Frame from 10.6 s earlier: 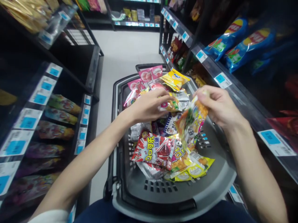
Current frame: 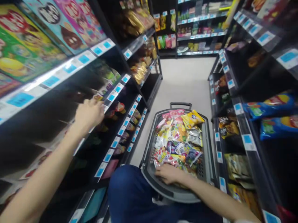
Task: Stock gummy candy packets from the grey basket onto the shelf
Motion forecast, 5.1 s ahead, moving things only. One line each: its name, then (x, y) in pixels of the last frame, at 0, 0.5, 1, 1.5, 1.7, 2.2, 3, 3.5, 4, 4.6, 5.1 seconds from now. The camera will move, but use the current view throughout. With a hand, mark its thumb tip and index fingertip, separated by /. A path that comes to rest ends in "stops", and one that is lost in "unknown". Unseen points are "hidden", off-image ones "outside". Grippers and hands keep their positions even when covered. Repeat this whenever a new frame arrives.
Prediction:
red cola gummy packet: (163, 159) (163, 159) (167, 156) (168, 146) (168, 143) (171, 143) (154, 138) outside outside outside outside
left hand: (105, 106)/(103, 105) (156, 163)/(159, 158) (157, 151)/(161, 148) (157, 145)/(159, 142) (160, 141)/(161, 140) (164, 140)/(162, 142) (146, 131)/(147, 130) outside outside outside outside
right hand: (161, 179)/(157, 177) (161, 161)/(160, 163) (164, 157)/(166, 149) (163, 150)/(167, 141) (167, 144)/(169, 142) (169, 144)/(173, 143) (166, 147)/(168, 145) (165, 155)/(166, 151) stops

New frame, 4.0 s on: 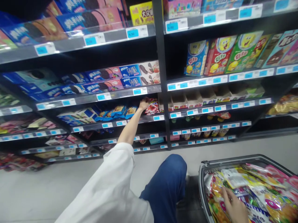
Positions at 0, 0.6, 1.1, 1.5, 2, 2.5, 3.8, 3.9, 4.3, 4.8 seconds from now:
yellow pineapple gummy packet: (270, 198) (270, 198) (270, 198) (270, 198) (270, 198) (270, 198) (276, 215) (279, 214) (262, 190) (265, 200)
left hand: (151, 97)/(150, 98) (157, 108)/(156, 103) (158, 111)/(154, 102) (159, 109)/(151, 103) (201, 153)/(203, 150) (228, 215)/(234, 213) outside/(277, 203) (254, 222)/(277, 206) (240, 188)/(253, 171) (242, 201)/(252, 180)
right hand: (223, 191)/(222, 189) (226, 191)/(225, 191) (226, 192)/(224, 191) (226, 190)/(222, 190) (250, 199)/(249, 194) (258, 197)/(267, 199) unknown

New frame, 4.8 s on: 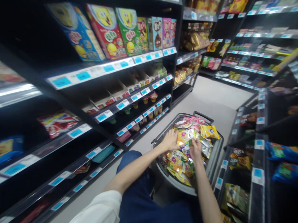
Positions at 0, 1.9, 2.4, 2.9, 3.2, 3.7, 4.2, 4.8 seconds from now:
yellow pineapple gummy packet: (186, 138) hidden hidden (139, 75) stops
yellow pineapple gummy packet: hidden hidden hidden hidden (178, 133) (178, 133) (181, 132) (186, 125)

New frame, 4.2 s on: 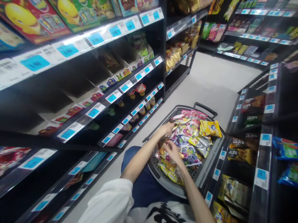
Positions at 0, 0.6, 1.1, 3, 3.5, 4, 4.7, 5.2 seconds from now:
yellow pineapple gummy packet: (177, 131) (182, 128) (156, 115) hidden (118, 63) (116, 60) (110, 61) (110, 61)
left hand: (170, 136)/(175, 128) (186, 123)/(181, 126) (159, 103)/(164, 110) unknown
right hand: (165, 144)/(164, 143) (175, 139)/(174, 139) (162, 147)/(161, 148) (161, 155)/(155, 153) (160, 154)/(154, 152) (160, 154)/(155, 152) (158, 154)/(158, 154) (172, 140)/(173, 136)

